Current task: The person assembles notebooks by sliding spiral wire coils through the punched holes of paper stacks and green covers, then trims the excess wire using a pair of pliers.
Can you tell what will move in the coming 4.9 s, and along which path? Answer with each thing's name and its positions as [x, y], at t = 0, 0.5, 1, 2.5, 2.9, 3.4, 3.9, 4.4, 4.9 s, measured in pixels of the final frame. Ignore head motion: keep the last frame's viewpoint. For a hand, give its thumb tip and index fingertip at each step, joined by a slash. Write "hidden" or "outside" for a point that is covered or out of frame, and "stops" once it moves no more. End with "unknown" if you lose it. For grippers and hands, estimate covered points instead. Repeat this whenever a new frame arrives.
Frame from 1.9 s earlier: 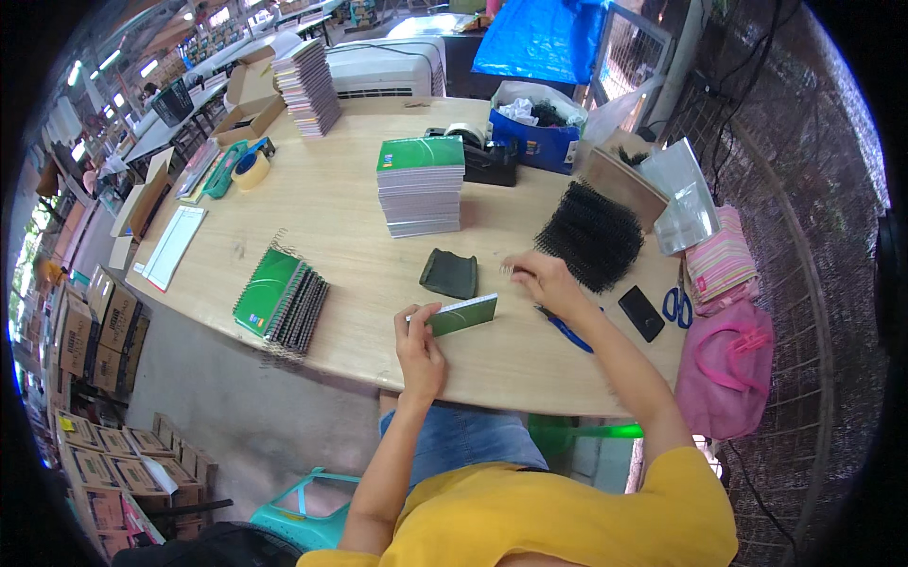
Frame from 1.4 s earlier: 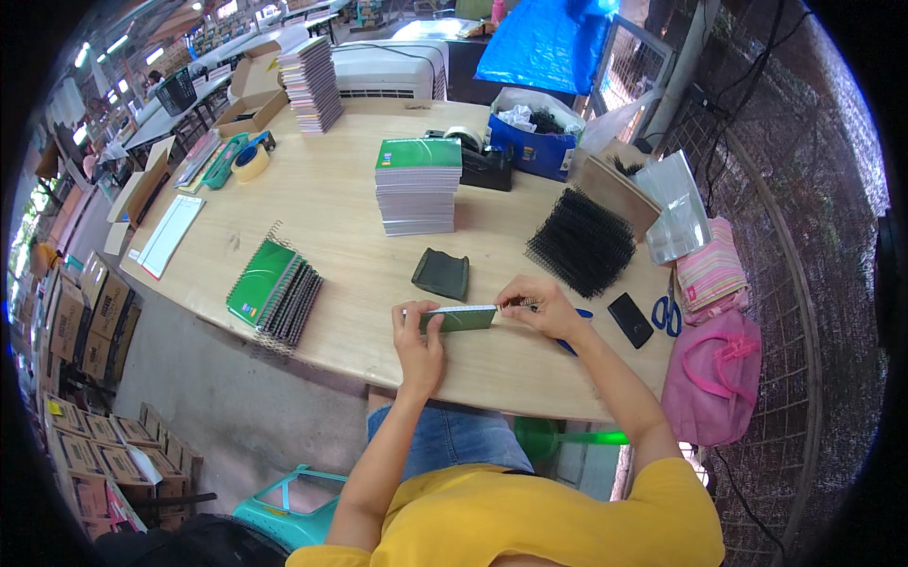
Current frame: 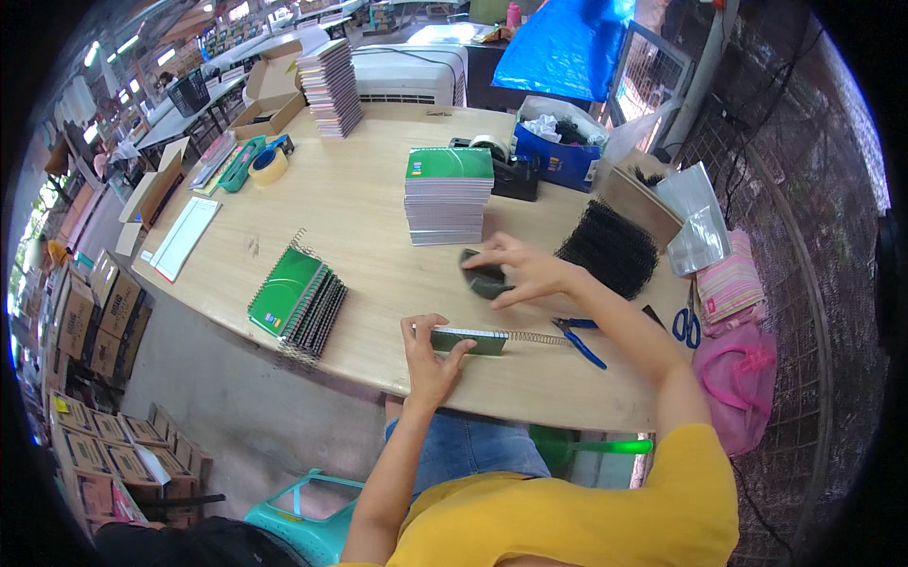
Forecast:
green-covered notebook: [468, 342] [483, 344] [503, 348] [481, 362] [483, 367] [490, 375] [388, 314] [279, 293] [288, 290]
black spiral wire coil: [542, 339] [541, 350] [525, 343] [489, 332] [496, 338] [502, 346] [388, 274] hidden hidden
dark green rubber pad: [484, 275] [522, 326] [518, 313] [483, 301] stops
blue-handled pliers: [576, 336] [576, 336] [576, 336] [511, 326] [490, 302] [502, 315] [557, 292] [555, 339] [558, 326]
left hand: [472, 340]/[443, 322] [490, 341]/[459, 322] [505, 348]/[469, 322] [453, 340]/[405, 287] [455, 340]/[403, 289] [462, 339]/[406, 288] [357, 318]/[325, 282] [323, 247]/[323, 252] [330, 238]/[341, 228]
right hand: [500, 304]/[469, 278] [534, 314]/[514, 315] [514, 323]/[512, 317] [519, 327]/[511, 291] [496, 314]/[481, 302] [504, 318]/[491, 306] [551, 298]/[550, 273] [566, 346]/[570, 322] [564, 345]/[572, 311]

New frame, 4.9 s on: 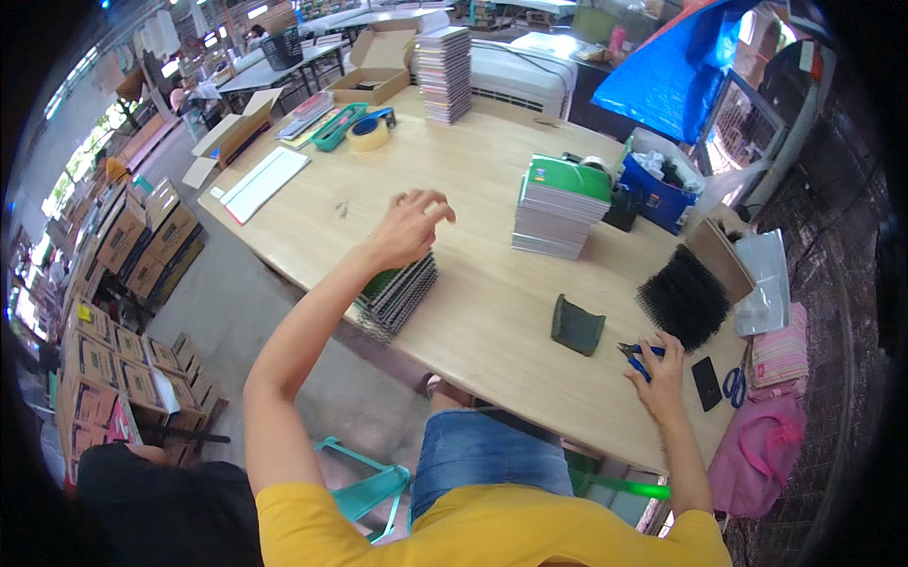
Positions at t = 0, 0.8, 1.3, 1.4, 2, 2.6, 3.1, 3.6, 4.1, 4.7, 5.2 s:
green-covered notebook: [569, 177] [568, 246] [558, 355] [558, 355] [558, 355] [556, 357] [558, 360] [550, 356] [567, 365] [567, 362] [570, 370]
black spiral wire coil: hidden [659, 320] [652, 320] [642, 348] [638, 352] [630, 361] [621, 365] [607, 374] [602, 371] [594, 365] [584, 364]
dark green rubber pad: [577, 325] [577, 325] [577, 325] [577, 325] [577, 325] [577, 325] [565, 300] [609, 355] [628, 345] [613, 336] [581, 345]
blue-handled pliers: [638, 357] [672, 369] stops
left hand: [433, 222]/[447, 215] [537, 238]/[542, 180] [548, 351]/[546, 341] [548, 349]/[545, 341] [545, 348]/[541, 340] [545, 351]/[540, 344] [563, 364]/[541, 343] [560, 359]/[531, 334] [574, 370]/[547, 338] [554, 356]/[541, 315] [543, 350]/[532, 310]
right hand: [627, 375]/[643, 345] [648, 327]/[655, 319] [641, 327]/[643, 317] [630, 344]/[629, 333] [613, 356]/[614, 349] [599, 361]/[601, 350] [551, 308]/[570, 293] [611, 354]/[586, 344] [620, 345]/[594, 341] [590, 343]/[581, 323] [577, 340]/[568, 327]

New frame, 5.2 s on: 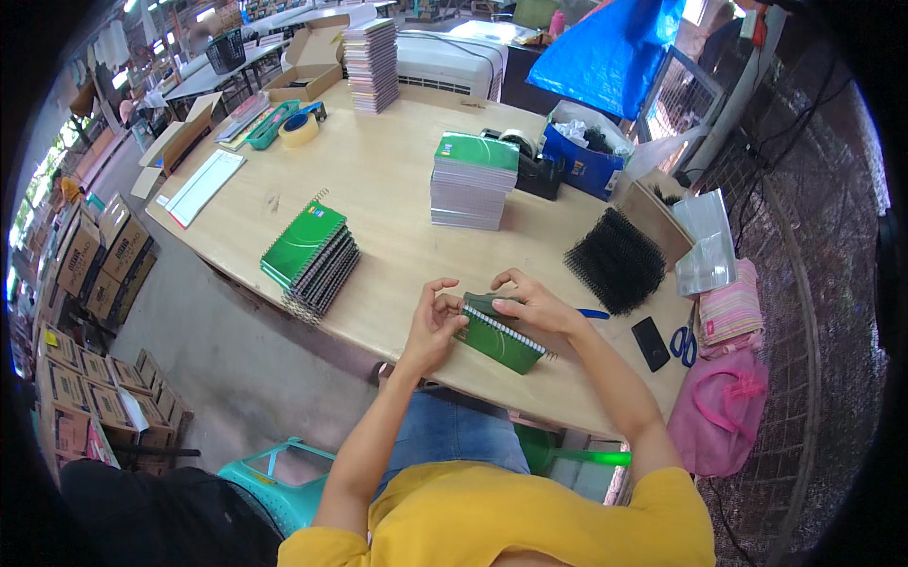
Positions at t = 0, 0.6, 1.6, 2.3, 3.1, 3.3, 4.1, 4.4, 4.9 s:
green-covered notebook: [499, 340] [488, 345] [487, 339] [456, 320] [303, 240] [310, 234] [300, 240] stops
green-covered notebook: [477, 152] [477, 152] [477, 152] [477, 152] [477, 152] [477, 152] [471, 151] [477, 140] [493, 329]
black spiral wire coil: [511, 332] [498, 326] [499, 320] [462, 293] [289, 227] [296, 214] [290, 222] stops
dark green rubber pad: [491, 306] [483, 307] [483, 307] [483, 307] [483, 307] [480, 303] [464, 262] stops
blue-handled pliers: [576, 318] [568, 299] [503, 288] [505, 287] [545, 309] [560, 315] [519, 265] [527, 270] [527, 270]
left hand: [466, 321]/[452, 282] [455, 321]/[419, 267] [456, 315]/[410, 262] [414, 292]/[399, 253] [269, 252]/[262, 233] [311, 257]/[301, 233] [448, 144]/[429, 143] [434, 136]/[417, 99] [468, 334]/[471, 320]
right hand: [499, 308]/[492, 296] [568, 308]/[576, 287] [509, 299]/[491, 271] [511, 308]/[504, 266] [534, 335]/[552, 292] [496, 348]/[496, 307] [511, 302]/[513, 268] [590, 291]/[598, 279] [576, 289]/[585, 281]

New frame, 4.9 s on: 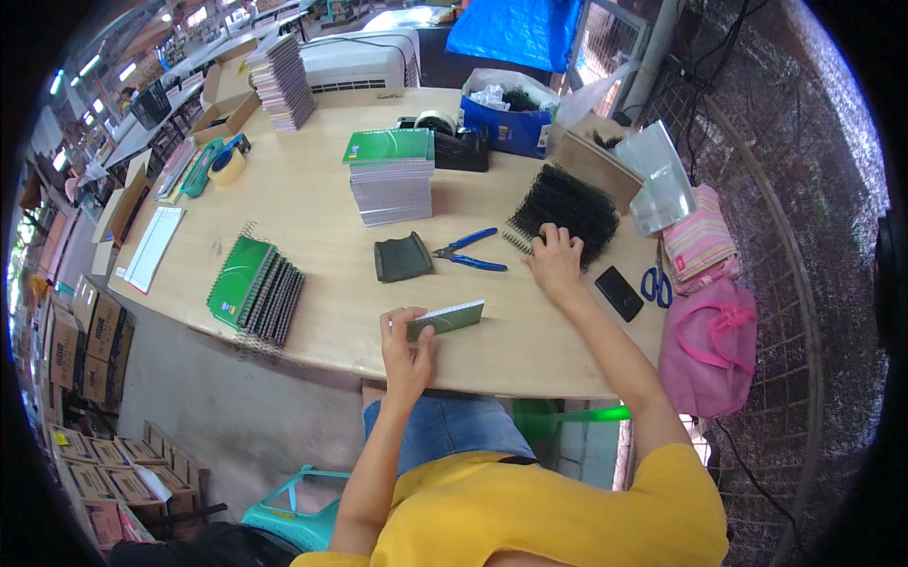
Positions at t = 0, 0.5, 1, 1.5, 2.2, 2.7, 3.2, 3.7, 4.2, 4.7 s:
green-covered notebook: [445, 319] [447, 319] [446, 317] [443, 318] [440, 320] [412, 330] [436, 328] [447, 327] stops
black spiral wire coil: [536, 254] [527, 288] [530, 294] [525, 296] [519, 296] [489, 314] [504, 320] [517, 331] [494, 322] [470, 317]
dark green rubber pad: [403, 258] [403, 258] [403, 258] [403, 258] [403, 258] [403, 259] [490, 284] [489, 303] [472, 294] [463, 292]
left hand: [423, 329]/[422, 314] [435, 315]/[421, 310] [434, 313]/[421, 308] [433, 315]/[419, 310] [430, 318]/[416, 311] [421, 329]/[389, 317] [441, 327]/[410, 310] [453, 327]/[420, 309] [459, 328]/[423, 309] [422, 319]/[406, 298]
right hand: [529, 255]/[537, 244] [510, 286]/[500, 275] [501, 306]/[494, 296] [493, 309]/[488, 298] [478, 309]/[467, 294] [432, 283]/[383, 248] [485, 299]/[480, 293] [497, 298]/[482, 304] [473, 301]/[467, 295] [461, 293]/[457, 285]

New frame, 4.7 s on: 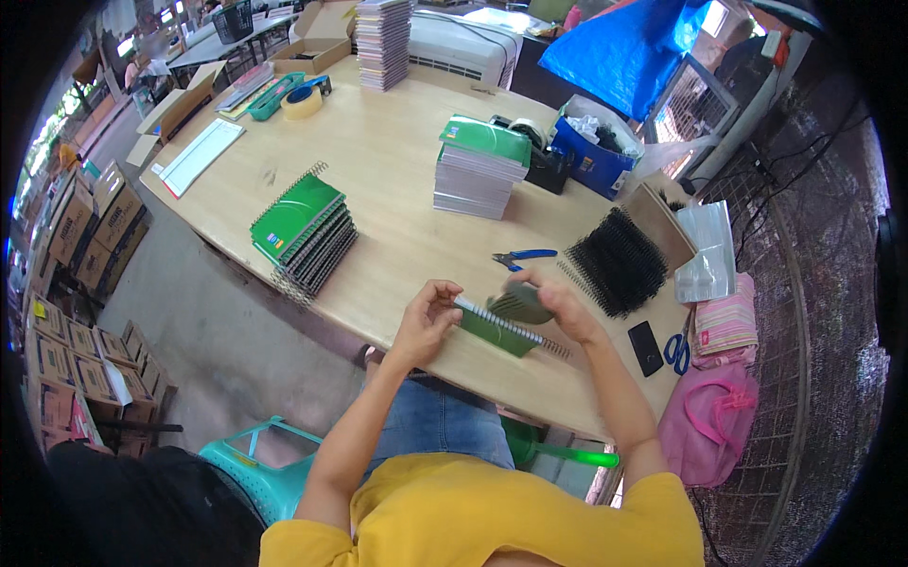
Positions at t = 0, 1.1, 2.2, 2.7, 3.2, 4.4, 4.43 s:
green-covered notebook: [497, 329] [474, 331] [296, 229] [299, 214] stops
green-covered notebook: [485, 140] [485, 140] [485, 140] [485, 140] [495, 114] [492, 334] [492, 334]
black spiral wire coil: [515, 327] [492, 313] hidden hidden [292, 197] stops
black spiral wire coil: hidden hidden hidden hidden [578, 284] [571, 344] [570, 345]
dark green rubber pad: [521, 302] [459, 277] stops
blue-handled pliers: [519, 259] [488, 265] [564, 323] [534, 270] stops
left hand: [468, 315]/[459, 290] [447, 308]/[426, 261] [338, 186]/[347, 191] [391, 148]/[404, 127] [457, 103]/[448, 82] [478, 324]/[473, 315] [479, 324]/[474, 315]
right hand: [518, 302]/[513, 294] [494, 290]/[476, 264] [562, 335]/[569, 310] [510, 346]/[518, 300] [545, 286]/[556, 268] [541, 345]/[540, 334] [542, 345]/[540, 333]

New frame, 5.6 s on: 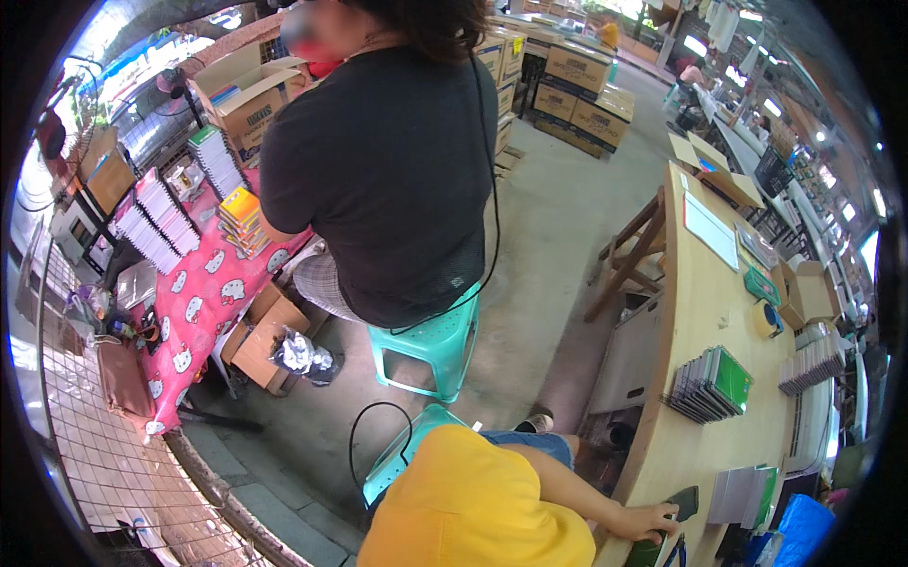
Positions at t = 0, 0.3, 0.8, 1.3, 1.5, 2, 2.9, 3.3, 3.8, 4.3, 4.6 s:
green-covered notebook: [645, 553] [643, 553] [639, 550] [642, 545] [639, 553] [635, 558] [636, 557] [648, 544] [650, 550] [652, 551] [769, 414]
black spiral wire coil: hidden hidden outside outside outside outside [633, 566] [654, 552] [654, 556] [656, 558] [770, 387]
dark green rubber pad: [682, 503] [682, 503] [680, 505] outside outside outside [668, 546] [686, 526] stops
blue-handled pliers: [677, 551] [677, 551] [677, 551] [677, 551] [677, 551] [677, 551] [677, 551] [674, 556] [703, 553] [674, 559] outside
left hand: [655, 546]/[666, 536] [649, 546]/[662, 538] [636, 555]/[660, 533] [636, 549]/[662, 525] [633, 555]/[661, 531] [630, 557]/[662, 535] [647, 531]/[680, 513] [658, 520]/[685, 494] [670, 527]/[693, 499] [671, 530]/[696, 510] [747, 362]/[760, 356]
right hand: [658, 563]/[672, 552] outside/[660, 563] [654, 519]/[675, 490] outside outside/[643, 561] outside/[652, 566] [666, 547]/[656, 545] [655, 554]/[685, 549] [683, 556]/[703, 543] [666, 563]/[669, 558] outside

